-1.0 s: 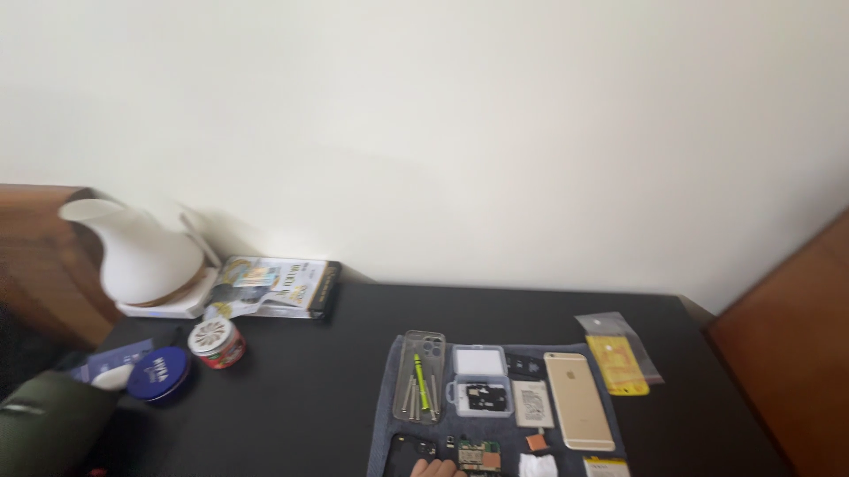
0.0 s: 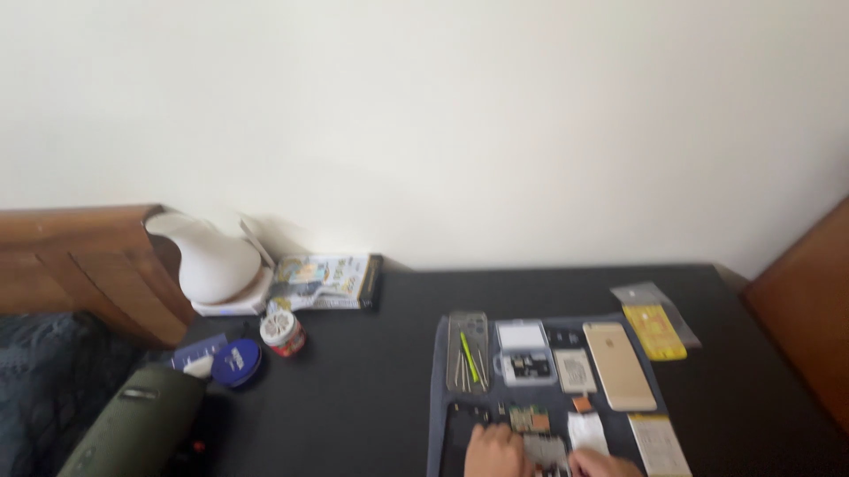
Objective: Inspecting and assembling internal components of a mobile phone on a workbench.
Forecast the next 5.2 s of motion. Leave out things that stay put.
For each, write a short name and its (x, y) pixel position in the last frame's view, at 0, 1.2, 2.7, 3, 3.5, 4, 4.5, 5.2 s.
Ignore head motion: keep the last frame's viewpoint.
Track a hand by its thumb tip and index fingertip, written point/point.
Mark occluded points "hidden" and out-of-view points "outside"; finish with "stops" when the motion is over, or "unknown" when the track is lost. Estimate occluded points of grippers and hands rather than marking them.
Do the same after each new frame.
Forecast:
left hand: (525, 459)/(514, 455) (523, 444)/(515, 452) (518, 442)/(512, 454) stops
right hand: (564, 474)/outside (580, 469)/(587, 474) (586, 476)/outside stops

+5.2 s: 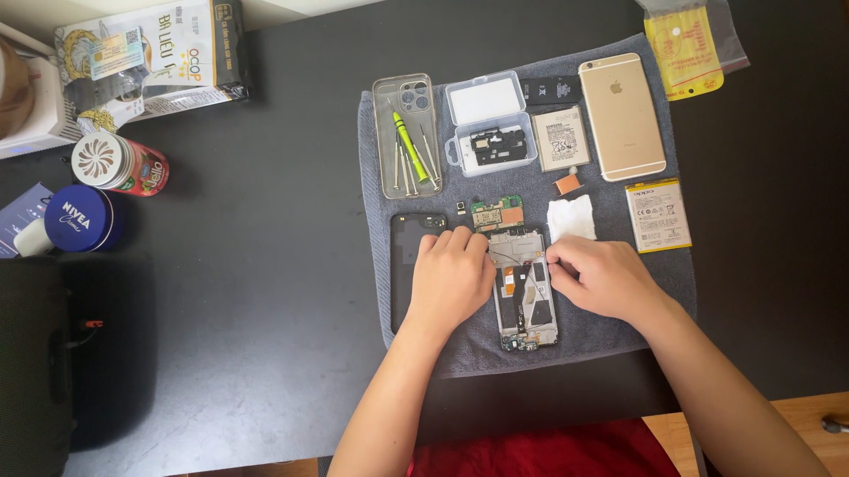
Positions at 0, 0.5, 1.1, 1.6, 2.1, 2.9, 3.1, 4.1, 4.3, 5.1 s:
right hand: (562, 268)/(560, 269) (560, 267)/(562, 268) (560, 271)/(561, 274) (558, 271)/(561, 275) (557, 270)/(560, 274) (557, 271)/(561, 275) (557, 275)/(559, 278) (525, 338)/(534, 342) stops

